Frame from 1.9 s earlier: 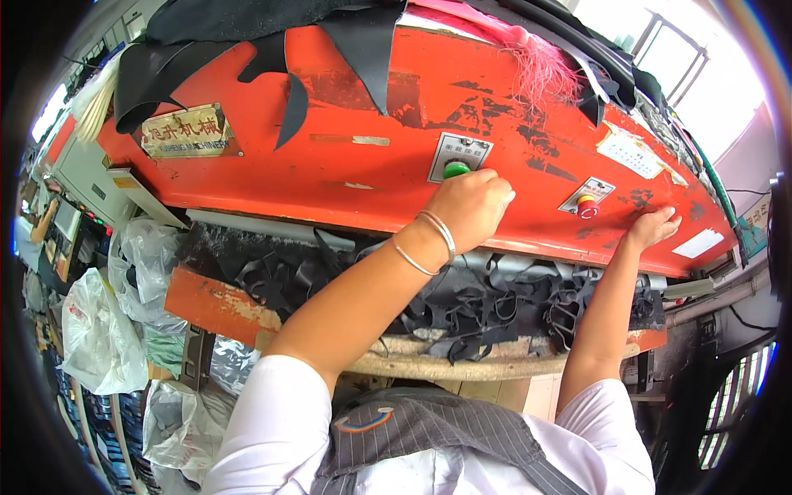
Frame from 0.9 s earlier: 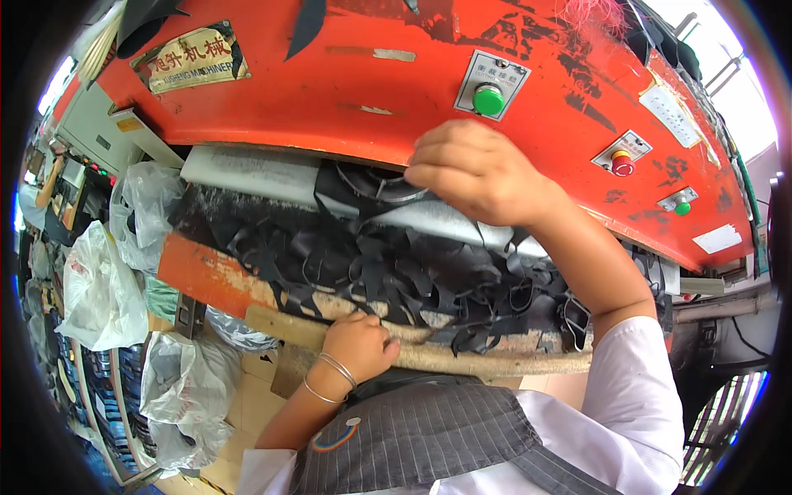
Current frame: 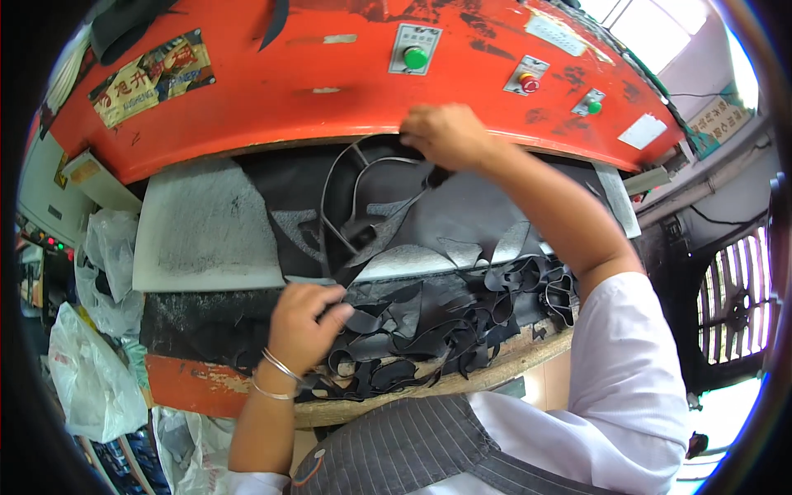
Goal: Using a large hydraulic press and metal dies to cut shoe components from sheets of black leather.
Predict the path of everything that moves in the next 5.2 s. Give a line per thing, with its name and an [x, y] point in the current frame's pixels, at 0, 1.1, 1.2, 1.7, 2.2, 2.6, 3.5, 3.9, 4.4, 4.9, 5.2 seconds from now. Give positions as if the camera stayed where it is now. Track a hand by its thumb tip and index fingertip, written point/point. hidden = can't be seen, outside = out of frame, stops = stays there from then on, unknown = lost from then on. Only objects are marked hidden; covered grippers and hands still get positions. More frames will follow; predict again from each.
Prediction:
large arch-shaped metal cutting die: [369, 198] [387, 200] [386, 199] [432, 217] hidden hidden [372, 205] [400, 308] [503, 179] [502, 206] [497, 205]
sliding press table with wooden handle: [384, 291] [384, 291] [384, 291] [447, 287] [496, 306] [421, 300] [430, 276] stops
left hand: [350, 313]/[340, 290] [308, 235]/[304, 233] [307, 236]/[303, 234] [344, 237]/[337, 229] [463, 260]/[439, 282] [446, 401]/[433, 391] [355, 305]/[355, 293] [352, 317]/[368, 279] [498, 222]/[496, 206] [462, 237]/[454, 227] [461, 237]/[453, 228]
right hand: [410, 146]/[408, 139] [448, 232]/[453, 201] [448, 231]/[453, 201] [539, 255]/[544, 223] [633, 178]/[640, 167] [463, 400]/[463, 379] [403, 233]/[414, 183] [425, 282]/[407, 258] [499, 272]/[503, 215] [522, 234]/[507, 208] [516, 231]/[510, 187]

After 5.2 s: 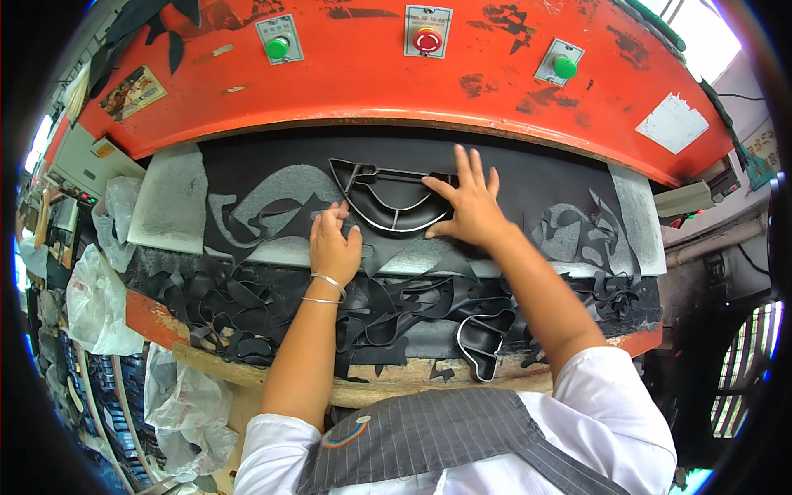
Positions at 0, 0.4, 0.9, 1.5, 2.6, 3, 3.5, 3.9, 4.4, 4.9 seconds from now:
large arch-shaped metal cutting die: [395, 198] [399, 197] [395, 210] hidden [405, 214] [428, 183] [451, 163] [443, 176] [454, 175] [451, 180]
sliding press table with wooden handle: [390, 277] [390, 277] [380, 282] [325, 354] [391, 280] [415, 280] stops
left hand: [354, 228]/[344, 217] [355, 228]/[345, 216] [318, 227]/[312, 215] [229, 203]/[222, 232] [485, 330]/[484, 296] [436, 377]/[434, 338] [383, 216]/[371, 187] [371, 205]/[367, 195] [368, 200]/[363, 196] [355, 204]/[350, 193]
right hand: [434, 235]/[428, 179] [431, 236]/[445, 213] [456, 303]/[473, 266] [609, 216]/[600, 222] [363, 219]/[351, 220] [377, 176]/[377, 167] [497, 149]/[498, 144] [487, 172]/[491, 162] [492, 220]/[505, 186] [510, 282]/[535, 245]

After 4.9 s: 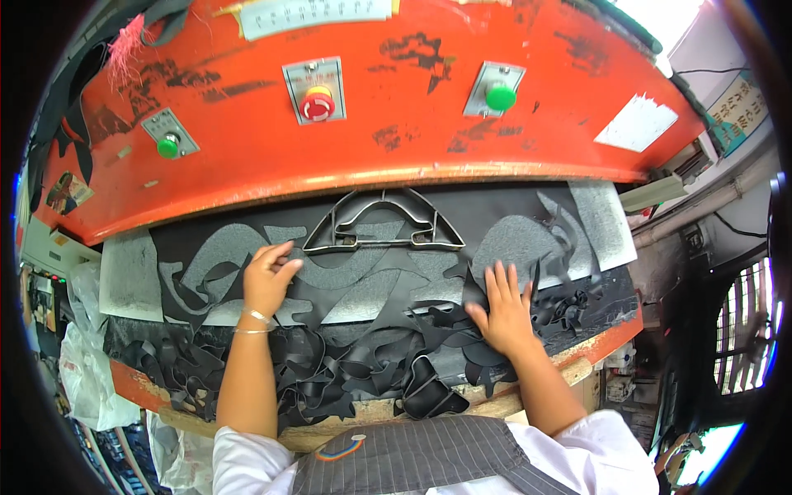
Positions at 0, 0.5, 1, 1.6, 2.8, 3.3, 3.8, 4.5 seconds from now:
large arch-shaped metal cutting die: [384, 223] [384, 223] [384, 223] [384, 223] [434, 243] [503, 136] [472, 184] [472, 187]
sliding press table with wooden handle: [369, 322] [353, 377] [374, 367] [417, 316] [426, 315] stops
left hand: [294, 261]/[288, 249] [137, 240]/[144, 255] [369, 443]/[364, 439] [354, 367]/[346, 364] [360, 313]/[334, 299] [474, 238]/[463, 217] [459, 236]/[450, 227] [459, 238]/[451, 228]
right hand: [468, 312]/[491, 269] [531, 186]/[553, 189] [471, 435]/[479, 405] [488, 422]/[486, 396] [480, 405]/[462, 291] [511, 225]/[514, 170] [505, 230]/[485, 194] [506, 215]/[516, 194]

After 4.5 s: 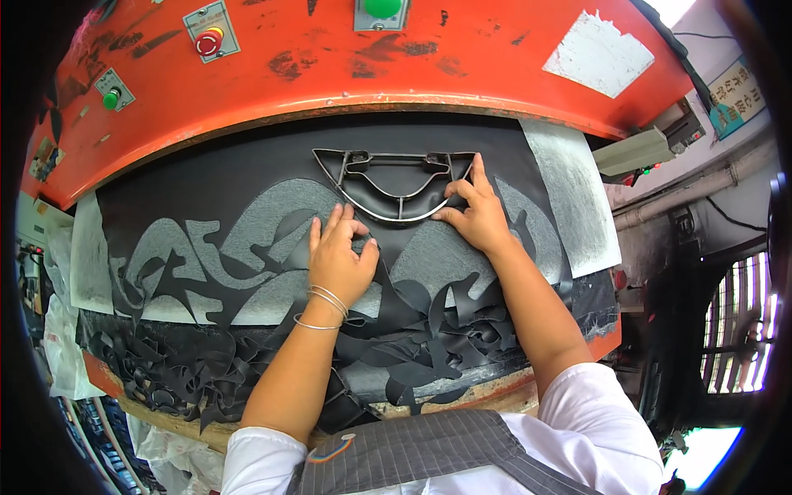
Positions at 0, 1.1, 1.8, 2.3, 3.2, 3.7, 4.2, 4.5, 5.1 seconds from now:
large arch-shaped metal cutting die: [396, 183] hidden [399, 229] [382, 178] [476, 389] [521, 398] [509, 376] [554, 335] [524, 387]
sliding press table with wooden handle: [353, 324] [353, 324] [336, 317] [324, 273] stops
stack of cut black leather pieces: hidden hidden hidden hidden hidden [475, 425] [435, 376] [387, 384] [366, 482]
left hand: [371, 243]/[361, 232] [113, 278]/[125, 290] [321, 433]/[313, 434] [380, 410]/[377, 408] [473, 408]/[466, 377] [483, 401]/[472, 397] [445, 386]/[435, 376] [348, 384]/[356, 380] [303, 475]/[333, 471]
right hand: [436, 216]/[449, 193] [398, 265]/[430, 250] [427, 434]/[424, 414] [384, 235]/[386, 189] [501, 443]/[492, 406] [522, 429]/[518, 432] [502, 425]/[495, 428] [536, 380]/[539, 383] [583, 359]/[583, 350]

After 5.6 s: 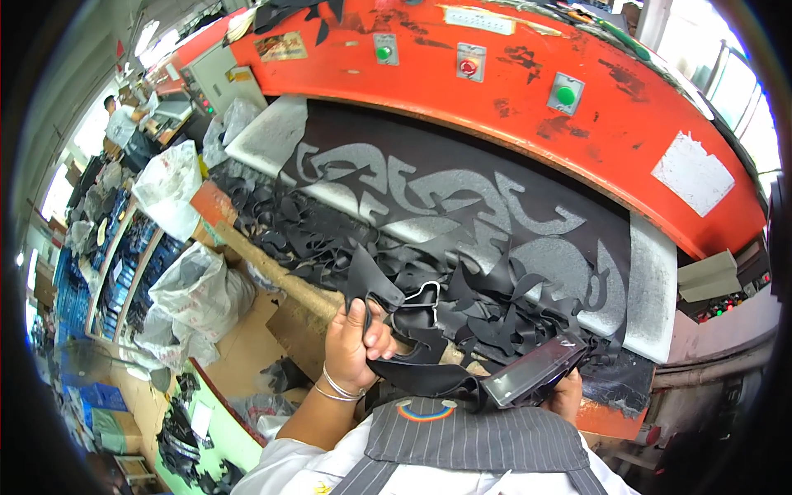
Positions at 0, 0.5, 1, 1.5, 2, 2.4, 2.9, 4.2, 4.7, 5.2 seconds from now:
large arch-shaped metal cutting die: [535, 371] [615, 370] [532, 339] [556, 333] stops
stack of cut black leather pieces: [390, 340] [305, 336] [363, 318] [506, 318] [493, 308] [493, 305] [489, 303] [502, 300] [510, 306] [525, 301]
left hand: [352, 298]/[375, 310] [249, 302]/[271, 313] [279, 261]/[306, 288] [422, 270]/[461, 300] [469, 293]/[462, 270] [486, 302]/[470, 278] [488, 306]/[475, 286] [504, 332]/[500, 312] [516, 340]/[514, 324] [520, 337]/[521, 324]
right hand: [547, 378]/[553, 354] [613, 367]/[609, 361] [570, 350]/[578, 339] [538, 302]/[514, 289] [527, 303]/[521, 291] [522, 301]/[516, 289] [517, 296]/[533, 269] [521, 335]/[517, 337] [533, 332]/[524, 337] [559, 314]/[544, 308]

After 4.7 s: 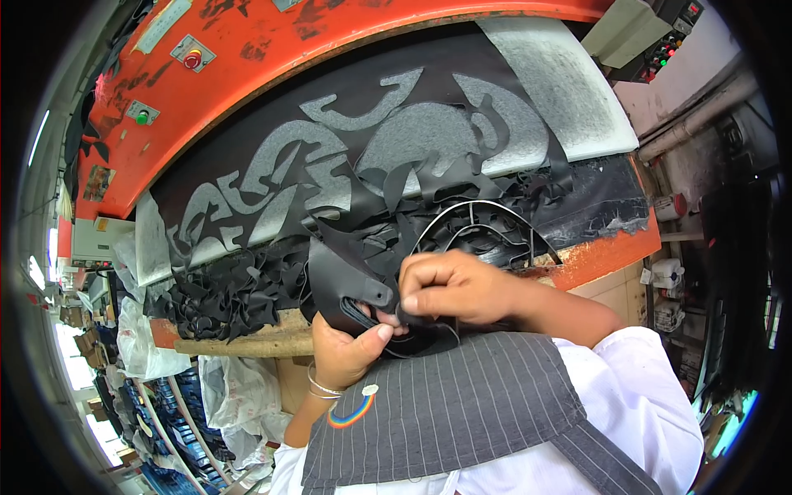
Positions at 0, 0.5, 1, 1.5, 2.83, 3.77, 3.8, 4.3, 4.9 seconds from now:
stack of cut black leather pieces: [359, 295] [362, 286] [373, 287] [377, 312] [392, 321] [397, 318] [398, 317] [394, 321] [403, 320]
left hand: [390, 329]/[381, 308] [396, 319]/[388, 302] [377, 313]/[344, 254] [360, 292]/[389, 315] [373, 290]/[389, 319] [377, 296]/[394, 324] [378, 296]/[394, 325] [376, 297]/[393, 322] [367, 288]/[387, 319]
right hand: [410, 300]/[414, 304] [411, 276]/[395, 272] [398, 293]/[396, 297] [396, 323]/[402, 336] [404, 337]/[399, 345] [437, 248]/[424, 319] [433, 247]/[421, 321] [388, 302]/[401, 338] [406, 302]/[407, 315]

